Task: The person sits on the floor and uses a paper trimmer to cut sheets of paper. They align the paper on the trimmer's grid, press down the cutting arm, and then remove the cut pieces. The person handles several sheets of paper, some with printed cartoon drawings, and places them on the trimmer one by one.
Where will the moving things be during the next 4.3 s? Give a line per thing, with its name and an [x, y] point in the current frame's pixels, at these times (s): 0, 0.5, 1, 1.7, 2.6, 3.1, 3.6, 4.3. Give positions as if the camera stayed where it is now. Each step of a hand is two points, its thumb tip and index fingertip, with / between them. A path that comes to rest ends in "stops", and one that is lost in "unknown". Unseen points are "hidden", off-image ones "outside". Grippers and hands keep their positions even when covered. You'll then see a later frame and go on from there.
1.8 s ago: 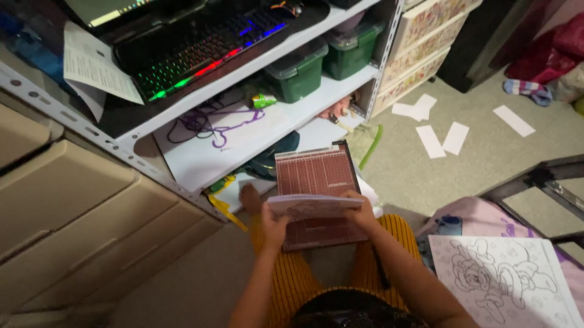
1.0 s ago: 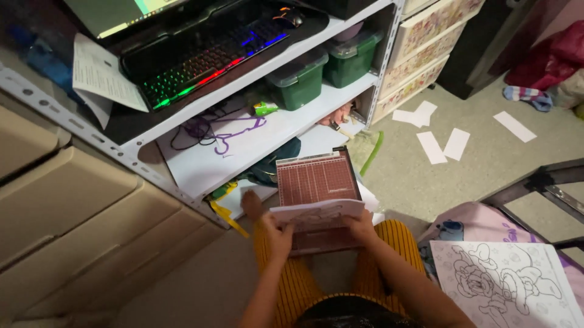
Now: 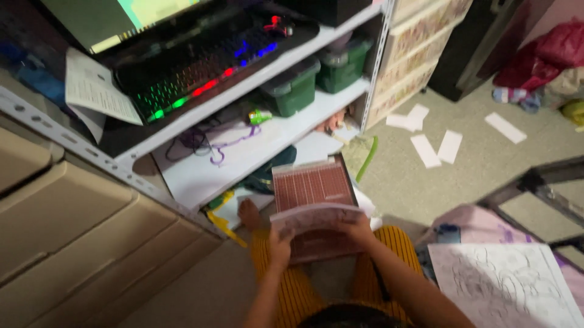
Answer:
stack of bunny coloring sheets: [318, 220] [314, 214] [206, 177] [199, 174] stops
stack of Mickey Mouse coloring sheets: [500, 285] [500, 285] [500, 285] [513, 286] [396, 211] [336, 209] [332, 202] [320, 202]
left hand: [295, 228]/[285, 214] [294, 235]/[288, 221] [221, 191]/[221, 195] [232, 214]/[236, 216] [336, 227]/[326, 214] [279, 228]/[277, 227] [285, 214]/[278, 202] [283, 205]/[262, 195]
right hand: [328, 220]/[335, 216] [329, 226]/[333, 225] [364, 229]/[361, 222] [521, 317]/outside [440, 243]/[445, 235] [407, 221]/[405, 214] [371, 209]/[371, 202] [371, 199]/[369, 193]

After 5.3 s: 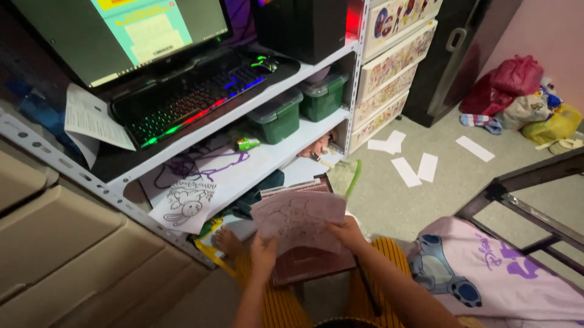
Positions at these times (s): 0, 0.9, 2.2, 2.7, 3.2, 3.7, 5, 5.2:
stack of Mickey Mouse coloring sheets: [299, 221] [295, 232] [300, 235] [301, 239] [309, 259] [311, 267] [326, 217] [325, 218]
left hand: [276, 237]/[273, 228] [274, 237]/[263, 224] [263, 243]/[264, 238] [252, 245]/[249, 239] [265, 250]/[262, 246] [264, 251]/[267, 250] [272, 243]/[274, 234] [271, 245]/[273, 237]
right hand: [324, 226]/[323, 220] [320, 237]/[320, 223] [342, 227]/[340, 225] [345, 225]/[342, 224] [346, 231]/[341, 229] [350, 231]/[342, 234] [369, 220]/[367, 212] [368, 220]/[367, 212]

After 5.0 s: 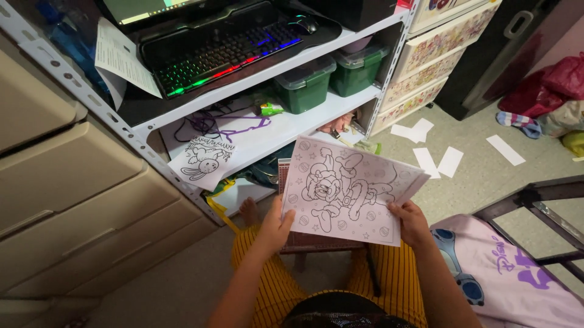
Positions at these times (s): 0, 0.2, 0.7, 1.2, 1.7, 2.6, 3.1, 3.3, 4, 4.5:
stack of Mickey Mouse coloring sheets: [347, 193] [345, 194] [343, 194] [338, 195] [330, 183] [316, 198] [315, 201] [315, 204] [317, 206] [344, 216]
left hand: [290, 209]/[293, 201] [290, 211]/[292, 204] [286, 213]/[287, 209] [285, 215]/[286, 210] [288, 218]/[288, 210] [290, 203]/[286, 192] [290, 212]/[277, 194] [275, 193]/[269, 183] [282, 207]/[281, 206] [313, 270]/[323, 268]
right hand: [389, 203]/[387, 195] [388, 203]/[388, 195] [385, 204]/[383, 198] [385, 203]/[383, 197] [398, 200]/[377, 190] [340, 195]/[337, 192] [334, 209]/[332, 200] [338, 205]/[335, 196] [342, 203]/[336, 200] [370, 211]/[356, 186]

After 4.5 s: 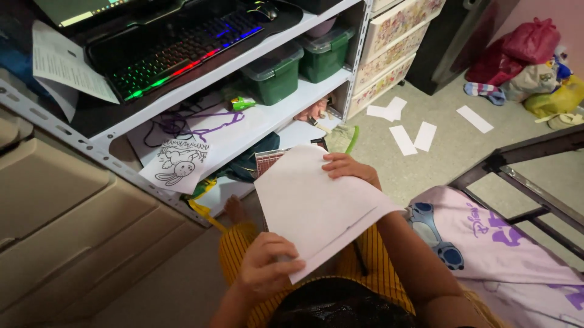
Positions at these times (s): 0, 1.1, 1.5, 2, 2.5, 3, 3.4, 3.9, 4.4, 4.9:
stack of Mickey Mouse coloring sheets: [319, 208] [345, 206] [297, 190] [309, 218] [306, 167] [297, 183] [300, 184] [303, 210] [306, 219] [308, 206]
left hand: [293, 267]/[303, 263] [286, 208]/[292, 198] [267, 206]/[259, 202] [269, 237]/[266, 232] [267, 186]/[264, 174] [278, 207]/[263, 192] [279, 207]/[264, 191] [269, 203]/[274, 195] [271, 206]/[273, 199] [264, 208]/[256, 200]
right hand: [346, 199]/[330, 176] [364, 192]/[334, 182] [369, 175]/[341, 175] [336, 204]/[341, 195] [336, 168]/[334, 165] [330, 192]/[329, 187] [326, 196]/[329, 191] [349, 208]/[354, 200] [345, 215]/[350, 210] [344, 214]/[352, 210]

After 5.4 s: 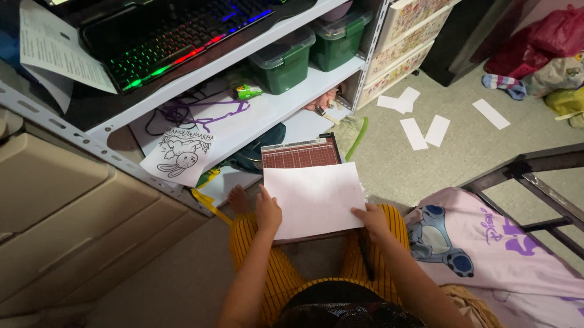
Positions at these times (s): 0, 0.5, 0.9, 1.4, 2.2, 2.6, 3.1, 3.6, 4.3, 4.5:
stack of Mickey Mouse coloring sheets: [314, 200] [312, 195] [314, 195] [313, 194] [305, 179] stops
black cutting arm of the paper trimmer: [364, 246] [364, 246] [367, 236] [366, 147] [367, 141] stops
left hand: [274, 198]/[260, 185] [269, 194]/[260, 176] [272, 196]/[272, 177] [275, 192]/[273, 179] [270, 183]/[269, 171] [269, 182]/[268, 169] [269, 181]/[267, 166] [266, 180]/[265, 165] stops
right hand: [351, 209]/[358, 206] [351, 218]/[365, 208] [364, 259]/[368, 229] [377, 156]/[385, 139] [318, 199]/[326, 177] [317, 199]/[324, 179] [315, 175]/[324, 157] [309, 166]/[321, 150] stops

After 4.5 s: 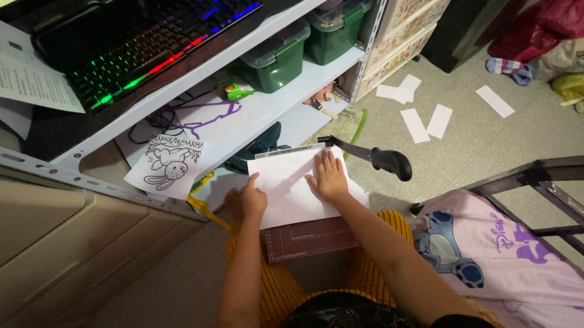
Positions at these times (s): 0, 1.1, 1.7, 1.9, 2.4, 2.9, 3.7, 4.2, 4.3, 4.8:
black cutting arm of the paper trimmer: [368, 155] [368, 155] [367, 168] [368, 183] [365, 204] [366, 203] [368, 203] [369, 191] [368, 194] [363, 209]
left hand: [257, 189]/[257, 173] [273, 187]/[262, 174] stops
right hand: [305, 176]/[316, 156] [408, 137]/[401, 128] [381, 173]/[384, 176] [381, 194]/[385, 201] [381, 231]/[386, 232] [380, 232]/[384, 228] [379, 227]/[385, 223] [383, 204]/[384, 198] [383, 207]/[384, 201] [378, 244]/[381, 229]

